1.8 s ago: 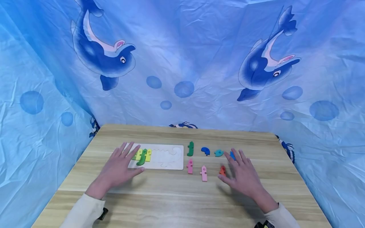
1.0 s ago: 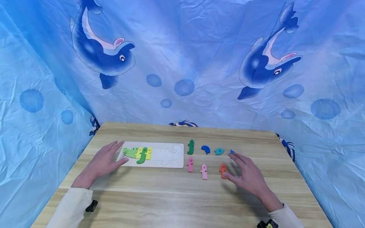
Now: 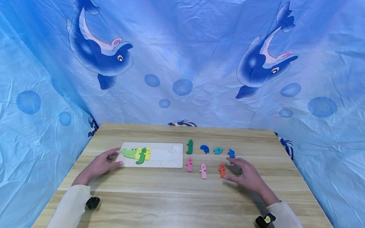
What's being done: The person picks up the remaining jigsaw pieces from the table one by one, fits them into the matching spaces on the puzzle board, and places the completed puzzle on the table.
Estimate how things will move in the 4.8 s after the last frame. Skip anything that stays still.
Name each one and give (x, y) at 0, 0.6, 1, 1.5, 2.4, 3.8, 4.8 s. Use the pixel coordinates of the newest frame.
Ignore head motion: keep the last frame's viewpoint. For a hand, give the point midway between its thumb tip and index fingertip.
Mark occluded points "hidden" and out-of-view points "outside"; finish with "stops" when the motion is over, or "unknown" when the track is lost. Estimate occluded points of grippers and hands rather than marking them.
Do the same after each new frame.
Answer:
orange puzzle piece: (222, 170) (222, 170) (222, 170) (222, 170) (224, 170) (209, 153) (186, 146)
right hand: (223, 169) (220, 170) (219, 170) (218, 172) (220, 172) (206, 155) (182, 148)

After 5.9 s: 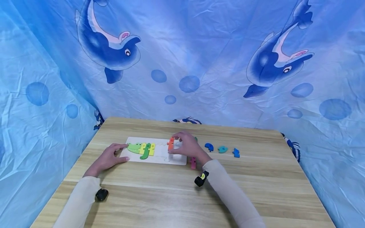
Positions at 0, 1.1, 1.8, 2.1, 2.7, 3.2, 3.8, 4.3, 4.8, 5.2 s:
orange puzzle piece: (171, 144) (160, 146) (157, 149) stops
right hand: (166, 146) (155, 148) (152, 151) (152, 151) (152, 151) (151, 152) (156, 150) (167, 146) (185, 149) (197, 153)

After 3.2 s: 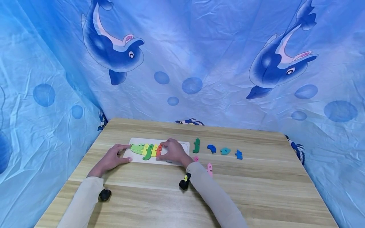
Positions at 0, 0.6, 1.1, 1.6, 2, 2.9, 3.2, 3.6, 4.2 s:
right hand: (154, 153) (158, 150) (169, 147) (188, 150) (200, 154) (208, 167) (208, 170) (207, 171) (206, 172)

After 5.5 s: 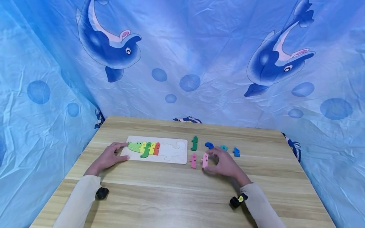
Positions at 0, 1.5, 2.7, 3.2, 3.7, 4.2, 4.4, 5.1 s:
light pink puzzle piece: (205, 161) (183, 147) (169, 143) (165, 145) (163, 146) stops
right hand: (202, 163) (180, 148) (165, 144) (161, 146) (158, 148) stops

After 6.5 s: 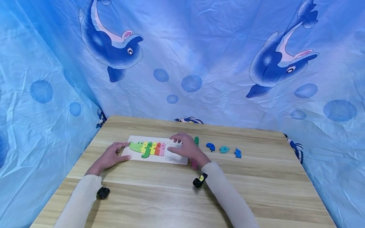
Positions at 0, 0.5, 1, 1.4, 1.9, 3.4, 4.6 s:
darker pink puzzle piece: (194, 165) (194, 165) (194, 165) (194, 165) (194, 165) (195, 162) (189, 155)
right hand: (165, 145) (180, 146) (191, 152) (192, 157) (192, 161) (191, 163) (185, 155)

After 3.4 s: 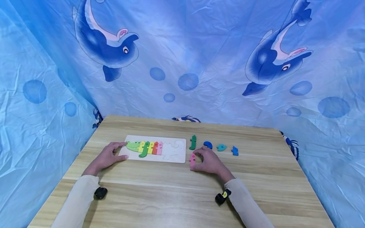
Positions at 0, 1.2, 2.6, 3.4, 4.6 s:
darker pink puzzle piece: (193, 161) (186, 153) (173, 146) (167, 146) (164, 148)
right hand: (188, 162) (182, 154) (167, 147) (162, 148) (159, 149)

